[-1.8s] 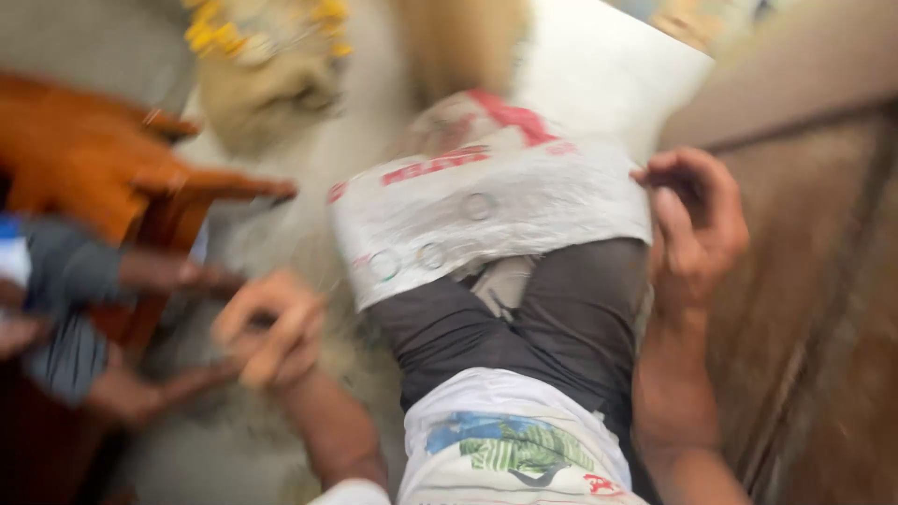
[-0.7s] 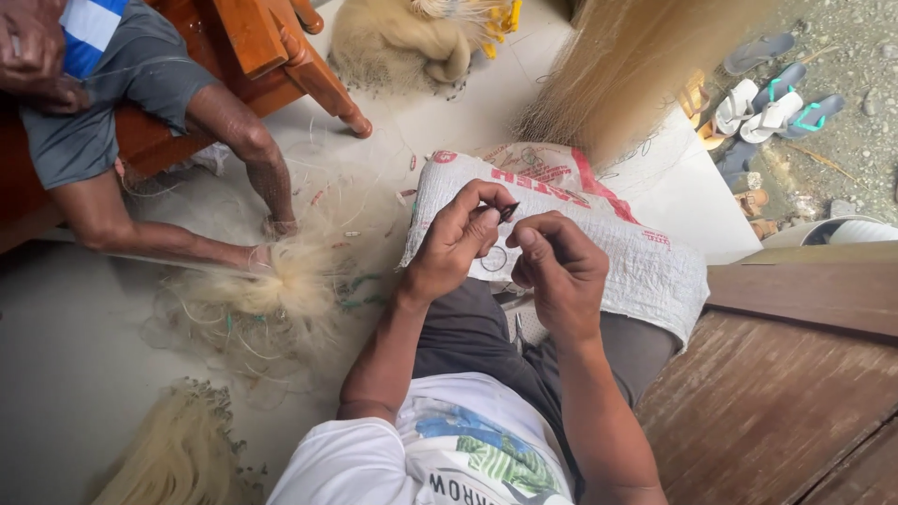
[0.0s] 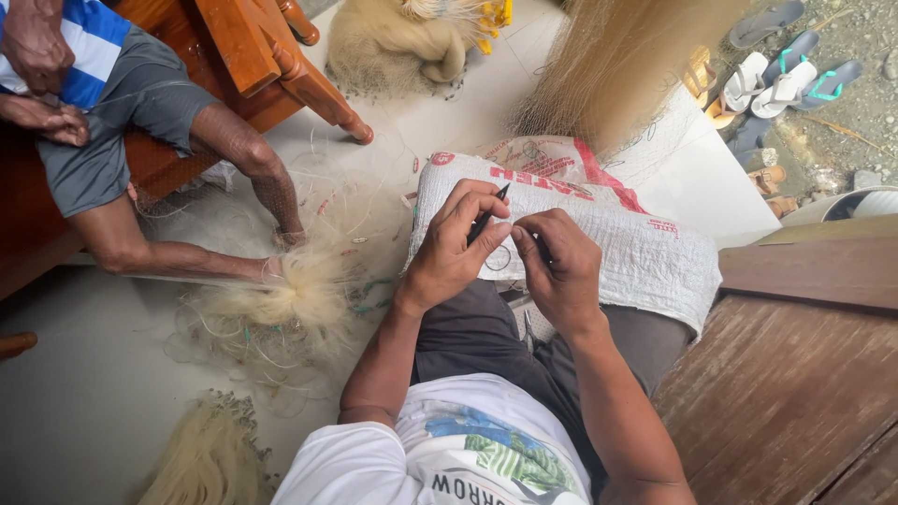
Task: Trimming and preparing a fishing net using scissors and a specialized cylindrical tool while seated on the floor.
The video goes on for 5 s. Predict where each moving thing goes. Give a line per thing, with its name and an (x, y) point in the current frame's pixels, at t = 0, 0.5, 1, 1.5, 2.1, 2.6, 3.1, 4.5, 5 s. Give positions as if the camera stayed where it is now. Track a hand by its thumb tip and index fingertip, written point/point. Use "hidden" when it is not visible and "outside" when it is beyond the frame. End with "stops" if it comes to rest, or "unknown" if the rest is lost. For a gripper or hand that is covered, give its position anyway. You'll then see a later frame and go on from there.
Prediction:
black netting needle: (484, 217) (482, 205) (481, 213) (488, 216) (490, 235) (492, 249) (491, 250) (489, 263) (496, 268)
left hand: (510, 224)/(507, 211) (498, 218)/(500, 222) (511, 228)/(510, 226) (513, 229)/(511, 232) (487, 206)/(497, 199) (498, 222)/(493, 203) (488, 216)/(492, 215) (492, 225)/(492, 231) (495, 220)/(498, 222)
right hand: (517, 225)/(512, 227) (541, 219)/(533, 220) (521, 228)/(516, 231) (524, 231)/(516, 236) (514, 234)/(510, 240) (525, 234)/(515, 240) (505, 228)/(503, 225) (499, 242)/(494, 236) (500, 238)/(496, 231)

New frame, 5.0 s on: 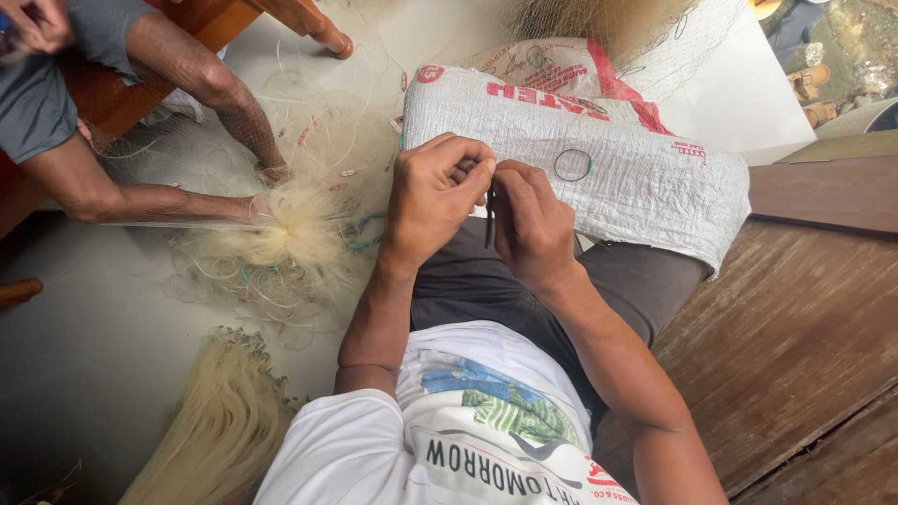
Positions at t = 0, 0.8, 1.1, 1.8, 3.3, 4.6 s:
black netting needle: (490, 215) (457, 223) (459, 221) (459, 200) (493, 191) (508, 194)
left hand: (488, 157)/(491, 160) (472, 192)/(471, 197) (476, 194)/(471, 201) (474, 186)/(472, 189) (497, 205)/(502, 181) (504, 199)/(503, 196)
right hand: (494, 178)/(488, 171) (491, 209)/(485, 204) (488, 207)/(481, 206) (479, 215)/(473, 210) (504, 199)/(499, 203) (516, 207)/(508, 206)

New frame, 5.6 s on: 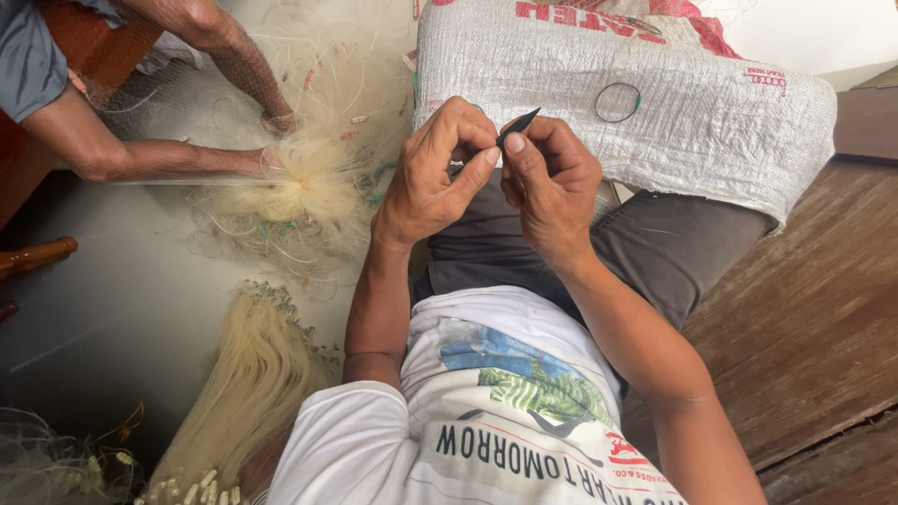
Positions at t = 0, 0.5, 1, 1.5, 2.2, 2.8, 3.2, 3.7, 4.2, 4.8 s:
black netting needle: (502, 137) (500, 140) (486, 124) (504, 125) (540, 119) (504, 99) (523, 119) (530, 116) (529, 116) (495, 100)
left hand: (500, 148)/(495, 142) (498, 151)/(496, 130) (488, 129)/(482, 131) (509, 125)/(503, 128) (547, 115)/(535, 124) (509, 96)/(502, 110) (526, 111)/(521, 119) (535, 109)/(523, 123) (533, 113)/(521, 124) (500, 97)/(497, 105)
right hand: (513, 138)/(508, 139) (515, 141)/(513, 145) (525, 154)/(527, 137) (620, 174)/(608, 173) (554, 120)/(544, 111) (583, 145)/(588, 121) (640, 114)/(621, 113) (543, 109)/(530, 109) (552, 112)/(553, 87) (614, 112)/(601, 107)

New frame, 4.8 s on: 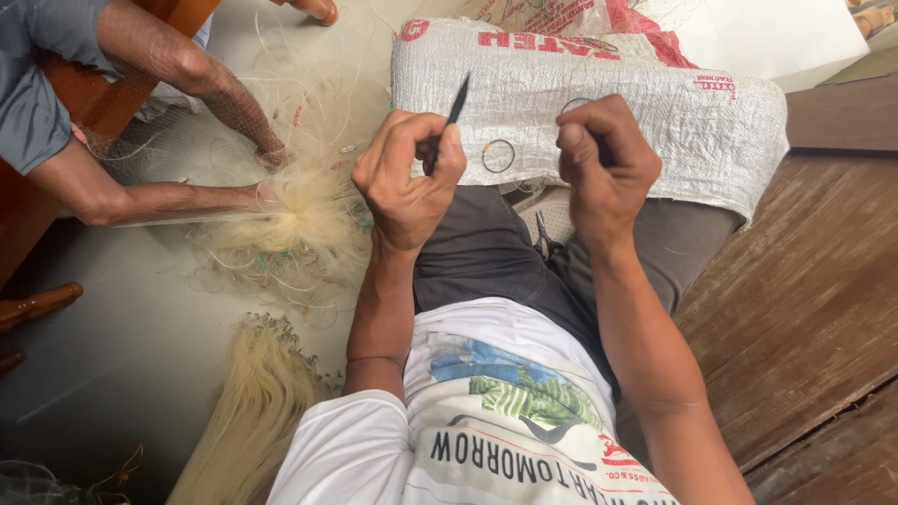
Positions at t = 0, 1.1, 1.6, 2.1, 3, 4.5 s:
black netting needle: (450, 122) (488, 132) (488, 133) (493, 138) (515, 135) hidden
left hand: (454, 119)/(453, 126) (488, 134)/(484, 137) (486, 136)/(482, 139) (490, 140)/(484, 143) (498, 140)/(510, 133) (486, 157)/(545, 106)
right hand: (566, 121)/(554, 118) (516, 120)/(507, 117) (517, 126)/(510, 117) (549, 104)/(537, 109) (554, 120)/(545, 132) (541, 127)/(537, 133)

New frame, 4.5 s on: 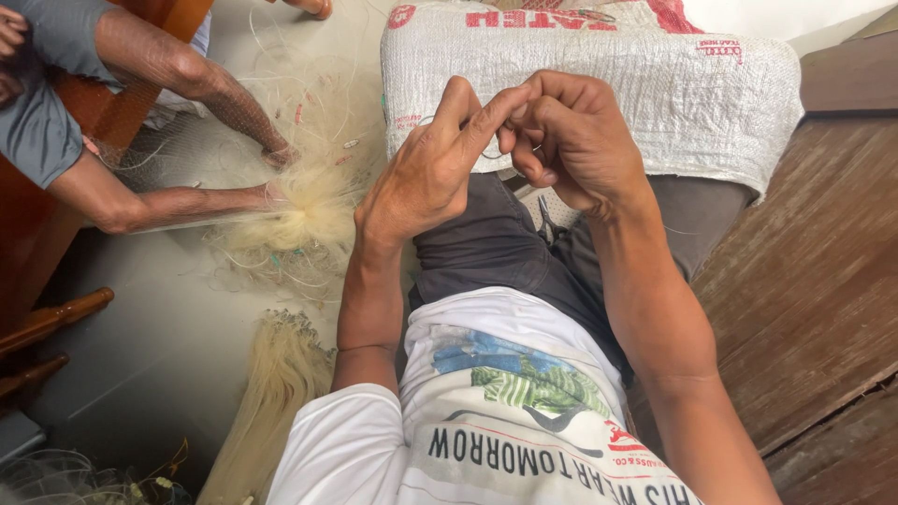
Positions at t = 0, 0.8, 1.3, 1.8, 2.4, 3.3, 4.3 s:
left hand: (472, 144)/(525, 87) (477, 161)/(526, 102) (481, 171)/(525, 105) (471, 170)/(517, 100) (478, 170)/(521, 101) (490, 147)/(516, 97) (476, 166)/(504, 99)
right hand: (524, 109)/(519, 116) (524, 131)/(507, 134) (521, 130)/(508, 143) (526, 130)/(532, 146) (525, 128)/(522, 143) (503, 126)/(497, 118) (510, 137)/(507, 152)

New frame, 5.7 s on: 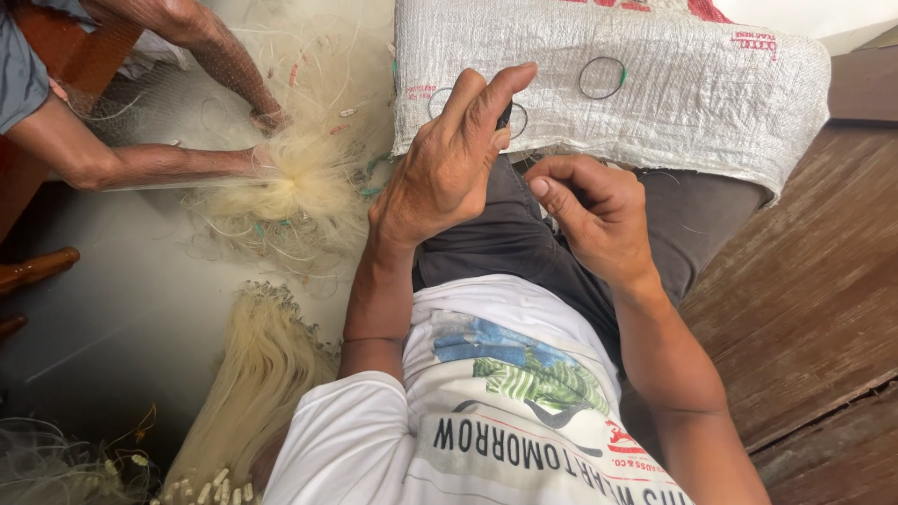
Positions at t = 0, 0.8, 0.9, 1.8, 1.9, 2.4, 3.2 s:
black netting needle: (504, 115) (518, 111) (513, 109) (478, 87) (476, 84) (464, 111) (514, 94)
left hand: (499, 138)/(527, 68) (520, 123)/(522, 99) (515, 123)/(517, 105) (486, 97)/(484, 78) (484, 96)/(479, 75) (470, 114)/(467, 94) (520, 97)/(520, 79)
right hand: (537, 185)/(530, 181) (558, 211)/(552, 209) (571, 215)/(565, 212) (597, 100)/(586, 101) (609, 111)/(604, 111) (702, 169)/(796, 83) (535, 69)/(525, 94)

